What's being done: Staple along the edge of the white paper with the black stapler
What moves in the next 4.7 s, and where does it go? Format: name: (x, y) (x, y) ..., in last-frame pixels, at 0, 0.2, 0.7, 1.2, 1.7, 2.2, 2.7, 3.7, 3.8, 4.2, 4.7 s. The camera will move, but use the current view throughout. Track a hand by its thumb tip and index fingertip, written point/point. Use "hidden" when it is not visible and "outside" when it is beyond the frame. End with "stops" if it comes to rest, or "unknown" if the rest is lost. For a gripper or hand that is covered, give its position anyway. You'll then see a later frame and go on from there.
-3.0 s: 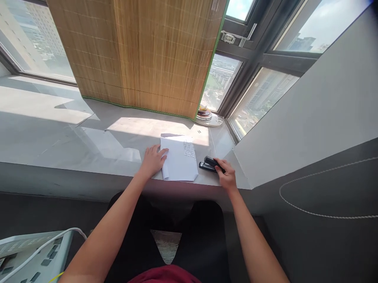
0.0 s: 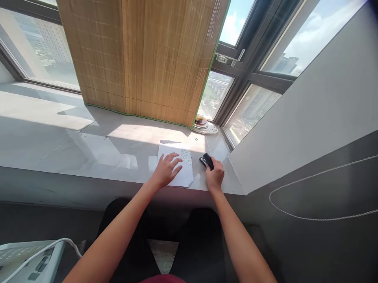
black stapler with orange button: (207, 162) (187, 158) (189, 158) (189, 160) (189, 160) (189, 160) (189, 160) (189, 160) (170, 159) (172, 159) (173, 158)
white paper sheets with handwriting: (175, 164) (175, 164) (195, 166) (196, 168) (188, 167) (141, 164) (143, 164) (174, 165) stops
left hand: (178, 166)/(180, 162) (142, 154)/(143, 149) (134, 154)/(134, 150) (133, 155)/(134, 151) (134, 156)/(135, 151) (109, 151)/(112, 147) (110, 151)/(113, 147) (159, 160)/(161, 158) (159, 160)/(161, 158) (155, 160)/(159, 159) (152, 156)/(156, 152)
right hand: (209, 165)/(209, 156) (189, 162)/(190, 153) (190, 162)/(190, 154) (194, 144)/(197, 139) (181, 144)/(185, 138) (137, 139)/(143, 134) (139, 145)/(135, 146) (177, 146)/(174, 146) (174, 154)/(174, 154) (179, 164)/(177, 158) (181, 163)/(182, 162)

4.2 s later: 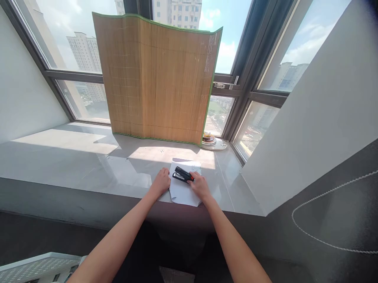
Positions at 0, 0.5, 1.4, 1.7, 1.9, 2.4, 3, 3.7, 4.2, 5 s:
black stapler with orange button: (184, 175) (184, 175) (158, 175) (180, 173) (185, 177) stops
left hand: (168, 177)/(171, 176) (165, 174)/(168, 169) (147, 166)/(158, 163) (149, 167)/(157, 164) (149, 167)/(159, 165) (150, 164)/(162, 168) (155, 173)/(151, 168) (156, 166)/(155, 166) (163, 155)/(165, 157) (169, 170)/(172, 169)
right hand: (190, 180)/(187, 175) (191, 179)/(193, 179) (160, 178)/(152, 177) (177, 175)/(179, 173) (182, 179)/(186, 179) (152, 176)/(148, 179) (206, 152)/(206, 154) (205, 169)/(204, 167) (205, 168)/(204, 167) (200, 169)/(196, 169)

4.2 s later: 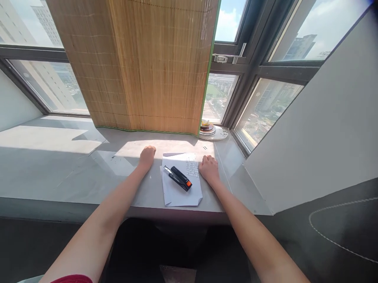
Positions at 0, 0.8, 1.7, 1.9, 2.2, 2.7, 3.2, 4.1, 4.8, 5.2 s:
black stapler with orange button: (180, 178) (180, 178) (181, 178) (180, 178) (180, 179) (181, 178) (184, 178) (214, 180) (210, 177) (209, 177)
left hand: (154, 151)/(157, 153) (161, 171)/(165, 169) (166, 176)/(170, 175) (165, 175)/(169, 175) (165, 175)/(169, 174) (162, 176)/(166, 171) (174, 184)/(175, 171) (170, 180)/(171, 173) (196, 195)/(198, 186) (199, 199)/(204, 188)
right hand: (203, 163)/(202, 162) (198, 167)/(193, 167) (184, 185)/(186, 184) (184, 185)/(186, 184) (184, 185)/(186, 184) (186, 183)/(187, 182) (185, 184)/(186, 181) (216, 183)/(213, 176) (213, 178)/(206, 171) (211, 178)/(204, 170)

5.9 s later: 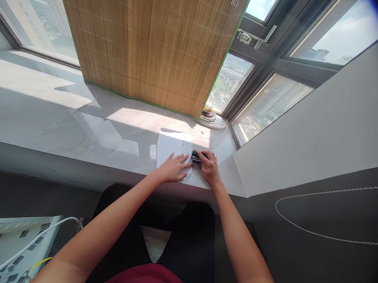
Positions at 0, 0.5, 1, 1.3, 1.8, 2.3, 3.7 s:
black stapler with orange button: (200, 157) (197, 158) (206, 155) (205, 153) (186, 149) (204, 159) (204, 159)
white paper sheets with handwriting: (174, 154) (174, 154) (174, 154) (174, 154) (188, 155) (204, 162) (144, 146)
left hand: (186, 174)/(193, 165) (187, 174)/(193, 165) (189, 173)/(193, 163) (142, 141)/(141, 134) (137, 141)/(134, 134) (138, 140)/(135, 134) (110, 135)/(111, 129)
right hand: (202, 159)/(195, 150) (200, 161)/(191, 153) (208, 156)/(210, 150) (205, 155)/(207, 152) (187, 156)/(188, 153) (213, 145)/(210, 146) (148, 127)/(154, 120)

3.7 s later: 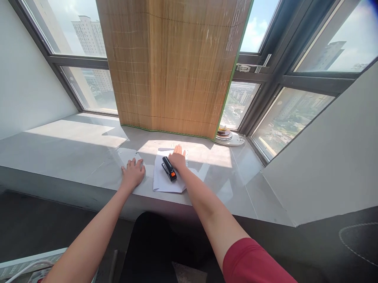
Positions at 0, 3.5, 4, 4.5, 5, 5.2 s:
black stapler with orange button: (169, 168) (169, 168) (199, 176) (200, 177) (198, 176) (192, 175)
white paper sheets with handwriting: (169, 171) (199, 176) stops
left hand: (143, 165)/(142, 160) (198, 177)/(193, 169) (197, 189)/(190, 172) (195, 181)/(189, 173) (168, 169)/(173, 166) (160, 170)/(168, 164)
right hand: (171, 154)/(175, 147) (203, 173)/(209, 168) (206, 180)/(202, 174) (207, 180)/(210, 182) (200, 181)/(201, 175) (193, 180)/(189, 175)

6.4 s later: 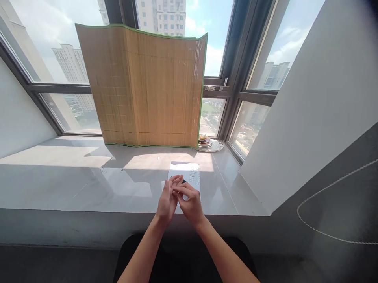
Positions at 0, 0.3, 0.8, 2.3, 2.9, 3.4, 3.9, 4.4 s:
left hand: (165, 178)/(179, 174) (152, 180)/(150, 176) (149, 184)/(147, 180) (160, 169)/(162, 170) (155, 182)/(159, 182) (154, 178)/(156, 175) (168, 185)/(170, 183) (173, 190)/(174, 189)
right hand: (174, 191)/(169, 190) (208, 174)/(206, 174) (212, 159)/(212, 159) (209, 176)/(208, 177) (209, 176)/(208, 179) (186, 194)/(185, 184) (191, 191)/(187, 186) (190, 192)/(187, 188)

